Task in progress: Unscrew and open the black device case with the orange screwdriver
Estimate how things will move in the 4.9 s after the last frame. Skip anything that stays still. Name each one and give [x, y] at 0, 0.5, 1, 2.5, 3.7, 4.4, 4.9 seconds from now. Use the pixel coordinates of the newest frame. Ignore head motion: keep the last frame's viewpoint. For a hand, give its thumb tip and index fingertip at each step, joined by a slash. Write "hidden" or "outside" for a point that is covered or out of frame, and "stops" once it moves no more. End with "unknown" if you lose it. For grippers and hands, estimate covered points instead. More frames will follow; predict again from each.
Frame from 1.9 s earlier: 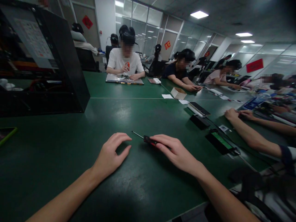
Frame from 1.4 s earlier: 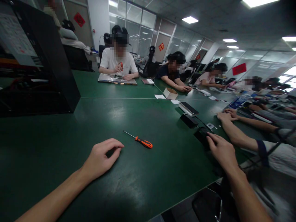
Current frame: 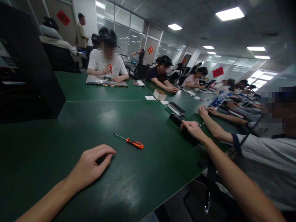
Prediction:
orange and black screwdriver: [131, 142] [131, 142] [131, 142] [131, 142] [131, 142] [141, 132] [129, 130]
black device case body: [177, 120] [177, 120] [177, 120] [177, 120] [114, 157] [116, 156] [112, 157]
black device case lid: [178, 117] [178, 117] [178, 117] [177, 117] [114, 154] [117, 154] [113, 155]
left hand: [112, 155]/[116, 154] [111, 155]/[116, 155] [111, 154]/[116, 154] [109, 153]/[115, 154] [110, 154]/[110, 136] [120, 159]/[121, 148] [114, 158]/[119, 147]
right hand: [182, 121]/[183, 129] [183, 125]/[187, 129] [187, 122]/[187, 129] [177, 116]/[175, 114] [115, 166]/[102, 150] [139, 133]/[141, 132] [122, 128]/[125, 129]

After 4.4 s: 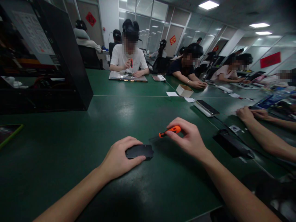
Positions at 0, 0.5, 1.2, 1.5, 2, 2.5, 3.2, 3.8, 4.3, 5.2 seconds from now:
orange and black screwdriver: [167, 132] [158, 129] [148, 138] [163, 116] [144, 123] [150, 121] [144, 123] [140, 133] [137, 139] [134, 122]
black device case body: [139, 154] [135, 154] [126, 136] [129, 142] [128, 142] [128, 143] [128, 143] [128, 142] [130, 146] [128, 142]
black device case lid: [139, 151] [135, 151] [127, 133] [129, 140] [128, 140] [129, 141] [128, 141] [128, 140] [130, 144] [128, 141]
left hand: [142, 157]/[144, 146] [137, 155]/[142, 144] [123, 134]/[117, 124] [133, 146]/[126, 128] [134, 151]/[127, 128] [135, 149]/[127, 128] [135, 147]/[128, 128] [134, 148]/[129, 128] [134, 148]/[127, 128] [135, 149]/[125, 128]
right hand: [166, 133]/[168, 132] [151, 126]/[154, 127] [136, 128]/[142, 134] [155, 110]/[158, 113] [137, 120]/[139, 120] [143, 119]/[146, 119] [139, 117]/[144, 119] [145, 138]/[144, 140] [141, 139]/[129, 144] [131, 124]/[131, 124]

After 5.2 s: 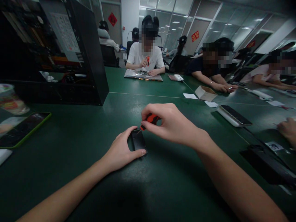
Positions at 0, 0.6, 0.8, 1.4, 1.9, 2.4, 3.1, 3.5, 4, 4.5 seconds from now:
orange and black screwdriver: [148, 123] [147, 124] [147, 123] [146, 125] [144, 130] [158, 130] [171, 139] stops
black device case body: [138, 142] [139, 143] [139, 142] [138, 142] [138, 143] [137, 144] [137, 153] stops
black device case lid: [138, 140] [139, 141] [139, 141] [138, 140] [138, 141] [137, 141] [137, 151] stops
left hand: [145, 150]/[136, 126] [146, 151]/[137, 127] [145, 151]/[137, 127] [144, 150]/[136, 127] [145, 150]/[139, 130] [142, 147]/[135, 126] [144, 163]/[146, 147] [144, 161]/[145, 148] stops
right hand: [144, 124]/[144, 124] [145, 124]/[145, 124] [143, 124]/[144, 125] [141, 123]/[135, 123] [144, 131]/[128, 130] [155, 133]/[157, 134] [169, 144]/[169, 146] stops

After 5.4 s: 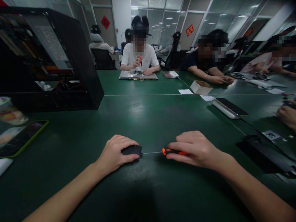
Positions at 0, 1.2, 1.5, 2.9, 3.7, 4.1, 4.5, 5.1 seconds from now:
orange and black screwdriver: [169, 152] [163, 152] [160, 152] [162, 149] [157, 149] [170, 138] [164, 136] [127, 182]
black device case body: [132, 152] [133, 152] [136, 149] [138, 145] [139, 145] [139, 147] [136, 147] [136, 147]
black device case lid: [132, 150] [132, 148] [135, 146] [137, 142] [138, 143] [137, 143] [130, 135] [123, 135]
left hand: [139, 155]/[138, 146] [133, 159]/[136, 145] [137, 155]/[138, 142] [139, 150]/[138, 137] [140, 152]/[140, 138] [139, 152]/[139, 136] [127, 133]/[132, 134] [121, 131]/[123, 131]
right hand: [169, 156]/[169, 151] [159, 157]/[161, 156] [156, 155]/[160, 157] [160, 153]/[163, 151] [154, 153]/[160, 149] [169, 141]/[171, 140] [163, 138]/[165, 138] [152, 152]/[151, 132]

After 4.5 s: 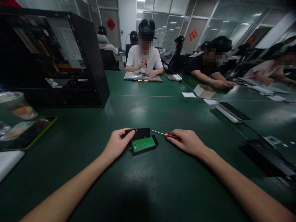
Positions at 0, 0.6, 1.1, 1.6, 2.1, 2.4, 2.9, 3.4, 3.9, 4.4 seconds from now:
orange and black screwdriver: [170, 136] [138, 176] stops
black device case body: [144, 145] [144, 145] [143, 147] [227, 114] [234, 129] stops
black device case lid: [138, 133] [130, 133] [131, 133] [130, 133] [140, 136] [153, 156] [224, 111] [236, 125] stops
left hand: [135, 131]/[139, 133] [128, 130]/[130, 129] [128, 130]/[129, 128] [128, 129]/[129, 130] [137, 133]/[138, 132] [151, 157]/[156, 150] [148, 157]/[155, 144] [150, 156]/[158, 152] [151, 156]/[158, 154] [151, 157]/[156, 158]
right hand: [169, 138]/[170, 138] [159, 151]/[157, 132] [145, 157]/[141, 141] [220, 118]/[229, 119] [196, 115]/[193, 113] [155, 153]/[146, 171] [221, 117]/[220, 111] [235, 126]/[236, 124] [232, 126]/[237, 123] unknown

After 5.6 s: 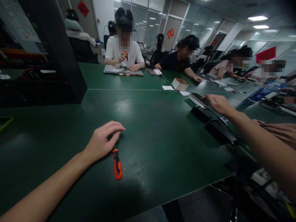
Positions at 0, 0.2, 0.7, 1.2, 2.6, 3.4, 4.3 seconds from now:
orange and black screwdriver: [117, 160] [117, 160] [139, 153] [123, 117] [138, 125] hidden [131, 113]
black device case body: [219, 133] [219, 133] [218, 129] [137, 127] [125, 136] stops
black device case lid: [221, 129] [221, 129] [220, 126] [138, 124] [124, 134] stops
left hand: [119, 132]/[126, 133] [112, 138]/[122, 141] [126, 143]/[130, 143] [113, 125]/[117, 126] [130, 145]/[126, 123] stops
right hand: [202, 101]/[201, 102] [221, 118]/[223, 118] [214, 131]/[220, 131] [139, 132]/[141, 127] [145, 110]/[142, 120] [114, 116]/[130, 117] [121, 121]/[130, 118]

